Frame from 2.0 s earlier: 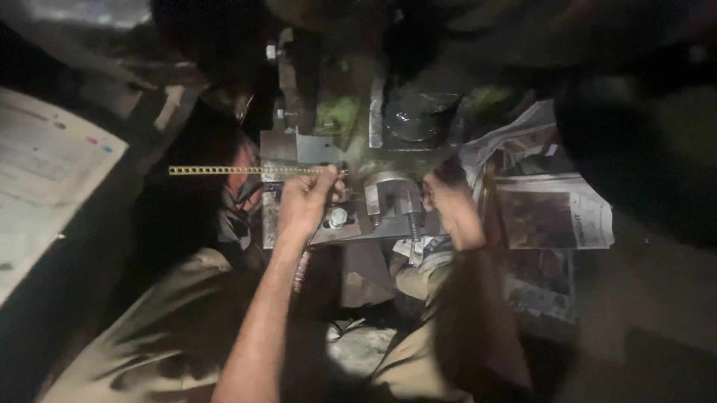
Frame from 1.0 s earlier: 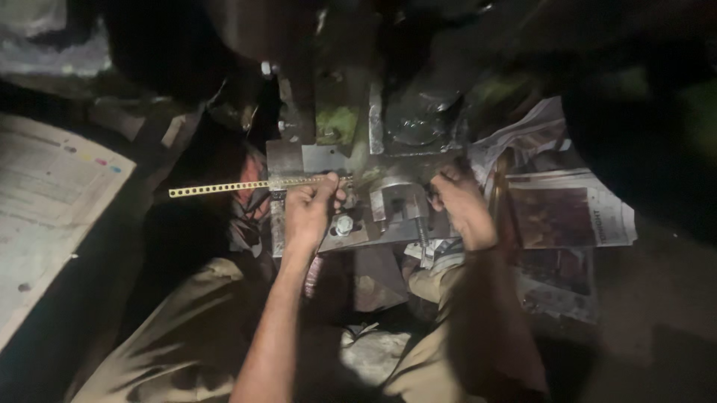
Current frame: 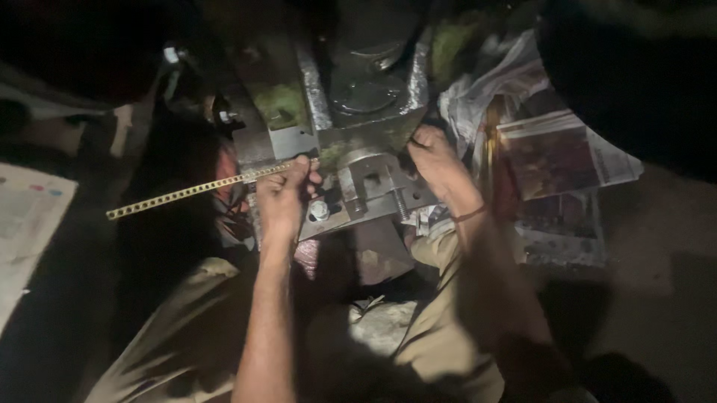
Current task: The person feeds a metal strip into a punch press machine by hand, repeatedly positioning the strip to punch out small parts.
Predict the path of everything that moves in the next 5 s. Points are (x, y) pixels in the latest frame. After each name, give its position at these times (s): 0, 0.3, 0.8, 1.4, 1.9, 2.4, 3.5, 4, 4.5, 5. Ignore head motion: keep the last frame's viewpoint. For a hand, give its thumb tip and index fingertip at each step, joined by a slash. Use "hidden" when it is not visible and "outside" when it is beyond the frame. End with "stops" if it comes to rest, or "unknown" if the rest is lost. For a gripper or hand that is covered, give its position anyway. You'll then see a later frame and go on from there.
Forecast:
perforated brass strip: (218, 185) (217, 185) (212, 185) (210, 191) (220, 182) (235, 176) (216, 182) (188, 193) stops
plain brass strip: hidden hidden hidden hidden hidden hidden hidden (573, 167) (500, 149) (523, 144)
left hand: (303, 158)/(316, 166) (303, 159)/(316, 170) (303, 159)/(316, 170) (311, 164)/(325, 178) (295, 162)/(302, 170) (293, 156)/(301, 162) (284, 159)/(295, 173) (272, 166)/(287, 177) (271, 167)/(289, 180) (266, 168)/(282, 178)
right hand: (405, 140)/(394, 139) (402, 141)/(400, 141) (399, 145)/(408, 143) (409, 152)/(401, 152) (490, 148)/(489, 148) (475, 215)/(481, 215) (502, 211)/(501, 193) (542, 217)/(537, 200) (485, 155)/(479, 144) (500, 149)/(497, 162)

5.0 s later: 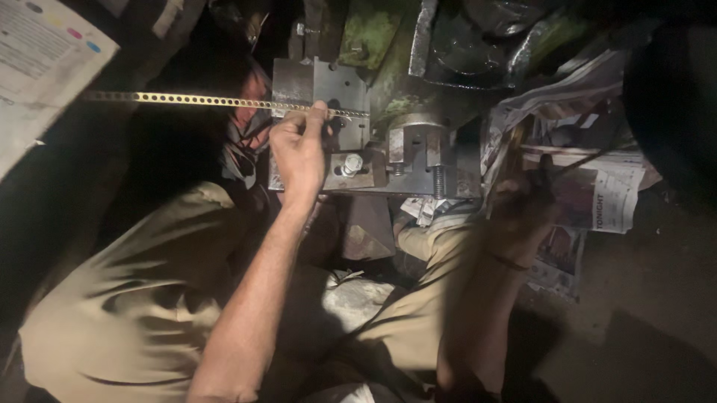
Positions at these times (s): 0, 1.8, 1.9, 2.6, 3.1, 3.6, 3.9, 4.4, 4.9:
perforated brass strip: (227, 102) (229, 122) (248, 138) hidden hidden hidden hidden hidden hidden
plain brass strip: (571, 166) hidden hidden (440, 178) (491, 244) (533, 212) (514, 197) (500, 121) (523, 119)
left hand: (320, 105)/(329, 122) (250, 122)/(242, 101) (295, 146)/(287, 138) (202, 282)/(197, 223) (303, 270)/(310, 271) (328, 167)/(330, 172) (305, 171)/(309, 175) (299, 135)/(304, 144) (352, 105)/(352, 106)
right hand: (546, 164)/(539, 176) (519, 160)/(514, 142) (502, 153)/(495, 136) (451, 203)/(438, 195) (479, 245)/(476, 229) (518, 193)/(503, 185) (506, 180)/(489, 175) (511, 114)/(487, 115) (518, 110)/(497, 112)

